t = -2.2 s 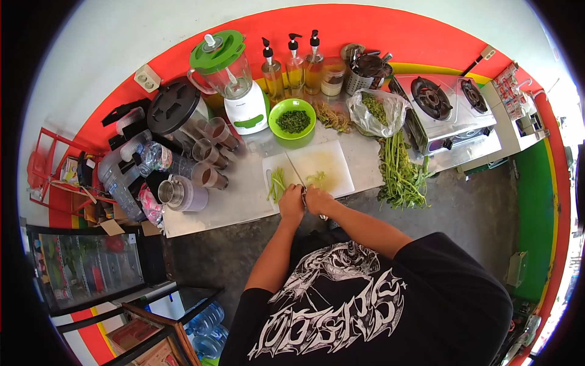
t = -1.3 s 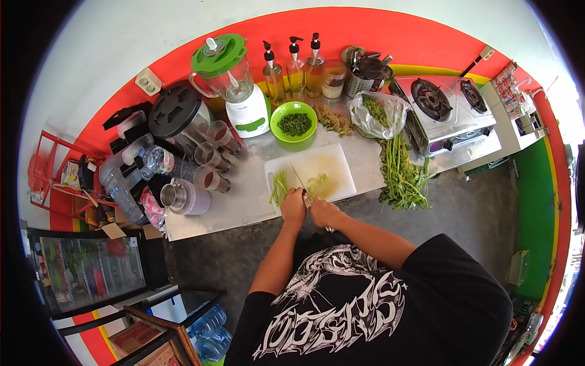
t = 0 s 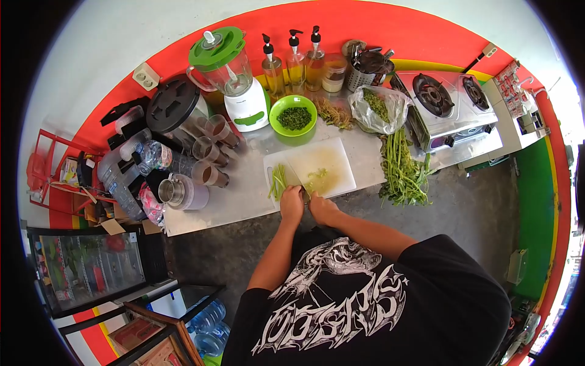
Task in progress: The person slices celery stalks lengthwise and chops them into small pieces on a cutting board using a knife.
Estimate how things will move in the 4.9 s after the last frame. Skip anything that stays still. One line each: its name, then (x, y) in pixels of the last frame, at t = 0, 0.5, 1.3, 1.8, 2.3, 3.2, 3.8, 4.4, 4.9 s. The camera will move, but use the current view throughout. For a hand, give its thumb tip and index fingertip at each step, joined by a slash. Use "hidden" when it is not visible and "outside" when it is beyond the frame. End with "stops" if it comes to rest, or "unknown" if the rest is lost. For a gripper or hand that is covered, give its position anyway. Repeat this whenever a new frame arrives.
kitchen knife: (300, 186) (298, 186) (322, 171) (325, 169) (323, 175) (322, 180) (318, 174) (317, 176) (314, 171)
thin celery stalk: (278, 180) (280, 178) (286, 179) (298, 177) (306, 178) (313, 181) stops
pile of chopped celery: (316, 176) (316, 176) (331, 171) stops
left hand: (302, 191)/(302, 190) (289, 186)/(291, 184) (287, 186)/(286, 182) (317, 181)/(318, 178) (316, 184)/(318, 182) (315, 184)/(312, 182) (309, 186)/(311, 184) (307, 187)/(311, 185) (296, 192)/(308, 187)
right hand: (315, 209)/(317, 200) (307, 206)/(315, 203) (329, 192)/(336, 189) (330, 189)/(337, 187) (326, 191)/(334, 188) (325, 196)/(333, 194) (322, 190)/(331, 187) (322, 196)/(331, 194) (319, 190)/(327, 186)

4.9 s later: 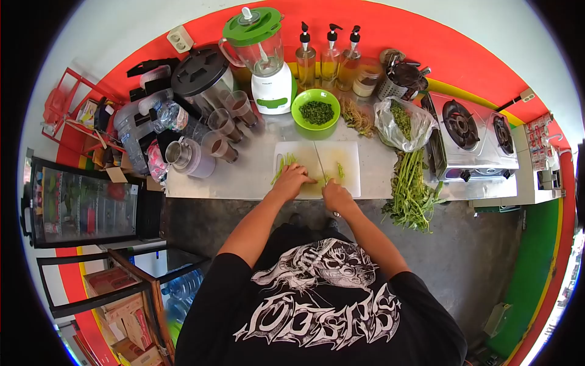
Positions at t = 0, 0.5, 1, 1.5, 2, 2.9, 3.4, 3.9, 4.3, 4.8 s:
left hand: (299, 185)/(313, 183) (307, 185)/(315, 183) (306, 185)/(314, 183) (306, 186)/(309, 181) (306, 187)/(305, 184) (309, 181)/(311, 178) (312, 180)/(314, 178) (320, 180)/(322, 178) stops
right hand: (323, 189)/(332, 188) (323, 194)/(332, 193) (322, 200)/(330, 199) (319, 192)/(328, 194) (318, 188)/(328, 188) (320, 195)/(326, 190) (324, 197)/(333, 196) (328, 198)/(337, 197) stops

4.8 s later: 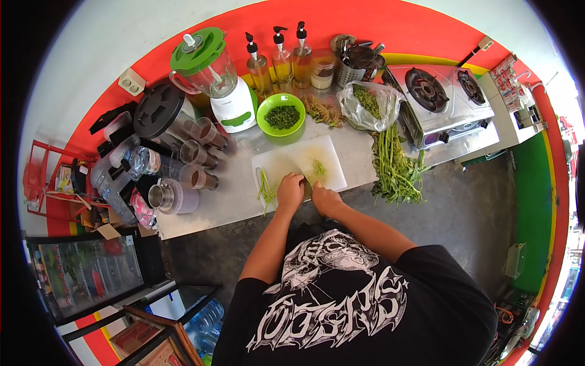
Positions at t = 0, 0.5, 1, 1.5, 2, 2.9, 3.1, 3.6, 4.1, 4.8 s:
left hand: (303, 183)/(304, 181) (302, 184)/(303, 182) (301, 184)/(303, 182) (300, 184)/(302, 182) (297, 187)/(297, 183) (291, 187)/(294, 183) (292, 187)/(292, 184) (292, 186)/(293, 184) (292, 182)/(293, 180) (302, 181)/(305, 179)
right hand: (317, 200)/(321, 192) (318, 198)/(319, 189) (315, 199)/(319, 192) (315, 202)/(320, 195) (304, 193)/(314, 189) (302, 195)/(312, 191) (302, 201)/(312, 197) (301, 194)/(311, 192) (305, 195)/(312, 192) (314, 198)/(323, 195)

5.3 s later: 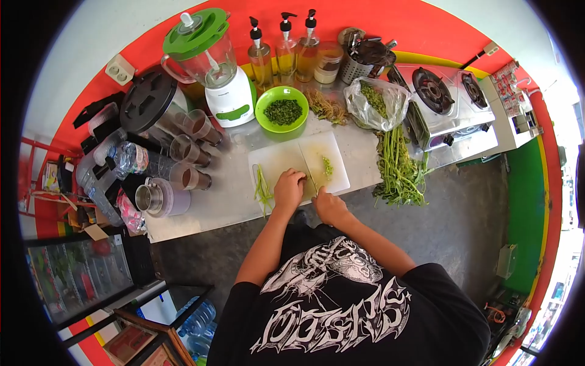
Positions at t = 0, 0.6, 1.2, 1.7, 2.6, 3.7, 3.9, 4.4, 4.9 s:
kitchen knife: (312, 177) (310, 169) (311, 179) (309, 176) (305, 176) (301, 176) (300, 173) (300, 176) (299, 180)
thin celery stalk: (306, 176) (304, 177) (304, 179) (303, 180) (300, 180) (298, 181) (298, 181) (294, 183) (293, 183)
left hand: (303, 181)/(304, 177) (300, 183)/(304, 180) (297, 185)/(302, 183) (297, 184)/(303, 182) (296, 183)/(300, 182) (290, 185)/(295, 183) (291, 185)/(295, 182) (289, 187)/(293, 185) (288, 187)/(291, 184)
right hand: (313, 198)/(323, 196) (318, 196)/(324, 189) (322, 208)/(325, 200) (318, 202)/(322, 194) (310, 206)/(317, 195) (306, 207)/(314, 199) (309, 200)/(314, 191) (309, 206)/(315, 196) (306, 209)/(313, 198)

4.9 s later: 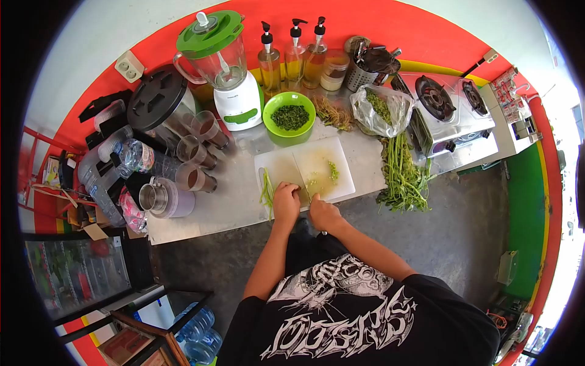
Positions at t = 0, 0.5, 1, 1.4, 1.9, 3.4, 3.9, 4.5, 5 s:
kitchen knife: (305, 185) (303, 181) (303, 185) (300, 182) (297, 187) (295, 188) (291, 186) (323, 173) (324, 176)
thin celery stalk: (268, 193) (268, 193) (268, 193) (268, 193) (268, 193) (268, 193) (268, 186) (277, 198) (291, 194)
left hand: (295, 191)/(298, 188) (295, 191)/(298, 188) (294, 191)/(297, 189) (293, 191)/(296, 187) (294, 193)/(294, 192) (293, 195)/(294, 193) (282, 192)/(282, 189) (273, 209)/(275, 200) (298, 197)/(297, 194)
right hand: (312, 213)/(319, 203) (313, 208)/(319, 201) (312, 213)/(319, 204) (309, 212)/(317, 205) (311, 213)/(315, 204) (308, 214)/(313, 206) (304, 212)/(309, 205) (329, 200)/(336, 194) (331, 204)/(339, 199)

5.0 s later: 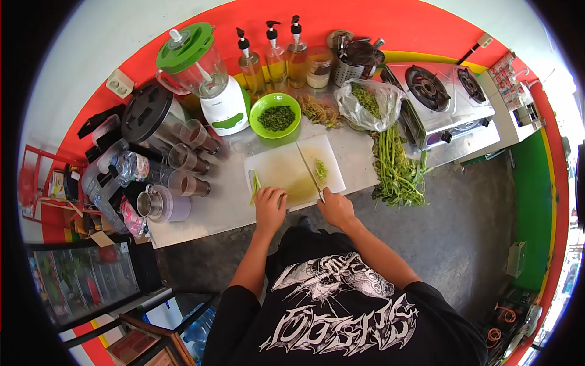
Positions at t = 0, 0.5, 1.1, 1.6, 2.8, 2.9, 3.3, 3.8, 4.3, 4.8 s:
kitchen knife: (312, 175) (316, 182) (313, 180) (312, 180) (302, 179) (303, 180) (302, 184) (297, 180) (296, 183) (293, 184)
thin celery stalk: (279, 195) (302, 190) (303, 190) (303, 190) (299, 191) (299, 191) stops
left hand: (285, 197)/(284, 195) (295, 200)/(300, 195) (294, 196)/(299, 193) (293, 196)/(299, 192) (291, 197)/(297, 196) stops
right hand: (319, 203)/(328, 198) (327, 209)/(330, 203) (328, 207)/(328, 195) (326, 211)/(326, 197) (313, 203)/(318, 193) (312, 207)/(319, 197) (312, 209)/(317, 199) (312, 208)/(314, 197) (310, 210)/(312, 199) (309, 214)/(311, 201)

